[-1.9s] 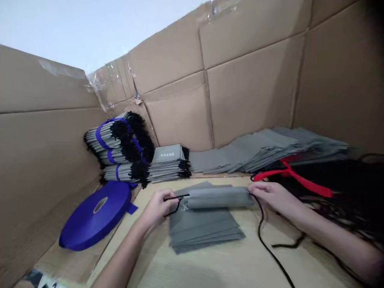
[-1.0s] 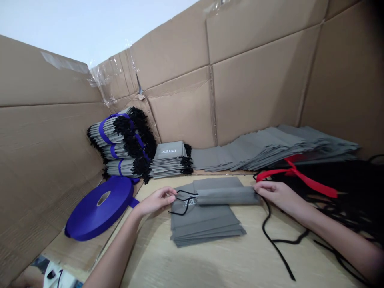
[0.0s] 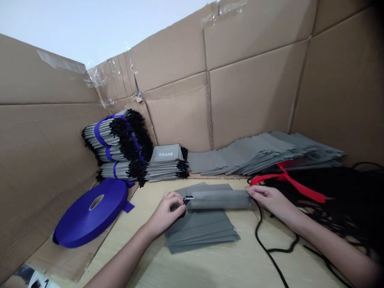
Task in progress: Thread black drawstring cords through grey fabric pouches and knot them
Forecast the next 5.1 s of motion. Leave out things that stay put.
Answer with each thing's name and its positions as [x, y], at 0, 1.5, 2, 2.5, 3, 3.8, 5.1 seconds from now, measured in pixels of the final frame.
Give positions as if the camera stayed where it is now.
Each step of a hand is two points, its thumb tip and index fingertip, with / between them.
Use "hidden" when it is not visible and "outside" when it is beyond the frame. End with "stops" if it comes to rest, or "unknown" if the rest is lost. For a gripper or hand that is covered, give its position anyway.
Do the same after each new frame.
grey INTEX fabric pouch: [219, 200] [222, 200] [221, 201] [221, 201] [221, 195] [203, 207] [188, 208]
black drawstring cord: [260, 220] [260, 222] [260, 223] [257, 223] [259, 221] [248, 229] [235, 222]
thin metal threading needle: [191, 198] [193, 199] [193, 201] [193, 202] [194, 193] [245, 193] hidden
left hand: [186, 205]/[184, 210] [185, 202]/[186, 203] [187, 205]/[188, 210] [188, 207]/[189, 200] [165, 188]/[172, 185] [188, 206]/[171, 215] [172, 205]/[159, 214]

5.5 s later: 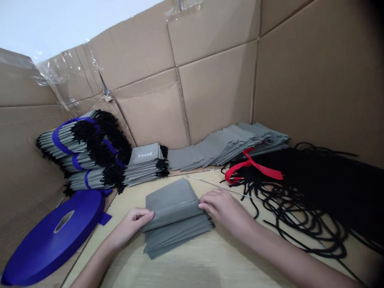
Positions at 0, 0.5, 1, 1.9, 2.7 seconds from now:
grey INTEX fabric pouch: [174, 213] [171, 206] [168, 204] [170, 204] [169, 209]
black drawstring cord: [201, 203] [205, 196] [201, 194] [201, 190] [207, 198]
left hand: [155, 212]/[141, 222] [153, 211]/[140, 221] [150, 209]/[137, 219] [149, 211]/[154, 209] [195, 205]/[194, 191]
right hand: [200, 202]/[200, 207] [223, 186]/[219, 193] [214, 194]/[209, 186] [218, 183]/[212, 186] [216, 187]/[209, 193]

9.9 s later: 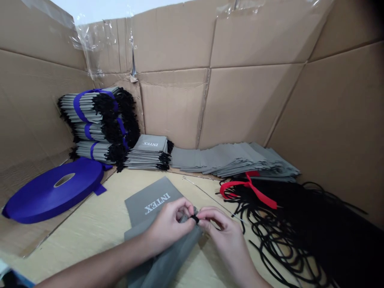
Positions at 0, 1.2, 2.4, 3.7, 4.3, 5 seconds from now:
grey INTEX fabric pouch: [171, 260] [167, 259] [163, 261] [161, 260] stops
black drawstring cord: [195, 218] [198, 220] [202, 220] [201, 222] [201, 230] [198, 224]
left hand: [192, 221]/[194, 216] [197, 222]/[192, 222] [195, 221]/[204, 220] [196, 222]/[196, 229] [199, 229]/[194, 235] [203, 226]/[196, 235]
right hand: [198, 219]/[197, 221] [201, 212]/[202, 222] [206, 210]/[208, 225] [207, 212]/[218, 228] [193, 230]/[197, 240] [202, 219]/[205, 238]

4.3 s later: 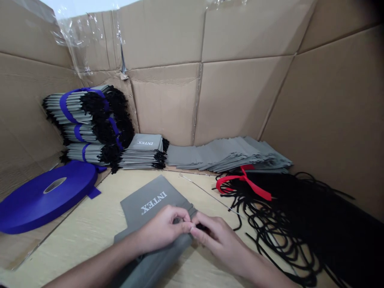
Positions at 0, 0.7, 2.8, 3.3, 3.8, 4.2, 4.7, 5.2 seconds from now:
grey INTEX fabric pouch: [159, 262] [157, 260] [193, 241] [180, 229] [166, 240] [158, 253] [156, 259] [159, 257]
black drawstring cord: [198, 227] [195, 221] [193, 212] [208, 209] [198, 218] [193, 219] [194, 213] [198, 209]
left hand: [196, 226]/[191, 233] [199, 223]/[193, 233] [206, 250]/[215, 247] [166, 205]/[173, 203] [190, 220]/[180, 218] [187, 222]/[179, 222] [186, 217]/[180, 220] [180, 213]/[187, 211]
right hand: [190, 228]/[194, 238] [198, 216]/[202, 234] [202, 211]/[188, 212] [198, 209]/[192, 206] [197, 210]/[204, 226] [194, 213]/[203, 224] [200, 211]/[201, 214] [204, 202]/[208, 207]

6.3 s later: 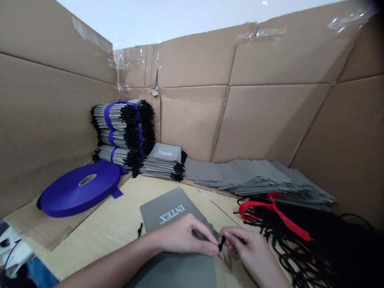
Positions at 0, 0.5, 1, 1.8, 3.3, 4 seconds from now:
grey INTEX fabric pouch: [177, 270] [181, 267] [176, 279] [185, 279] [185, 278] [190, 278]
black drawstring cord: [221, 243] [216, 247] [218, 250] [212, 235] [211, 232] [216, 235]
left hand: [218, 254]/[221, 254] [214, 247]/[218, 249] [209, 247]/[203, 246] [212, 229]/[203, 244] [217, 233]/[209, 247] [221, 236]/[217, 254]

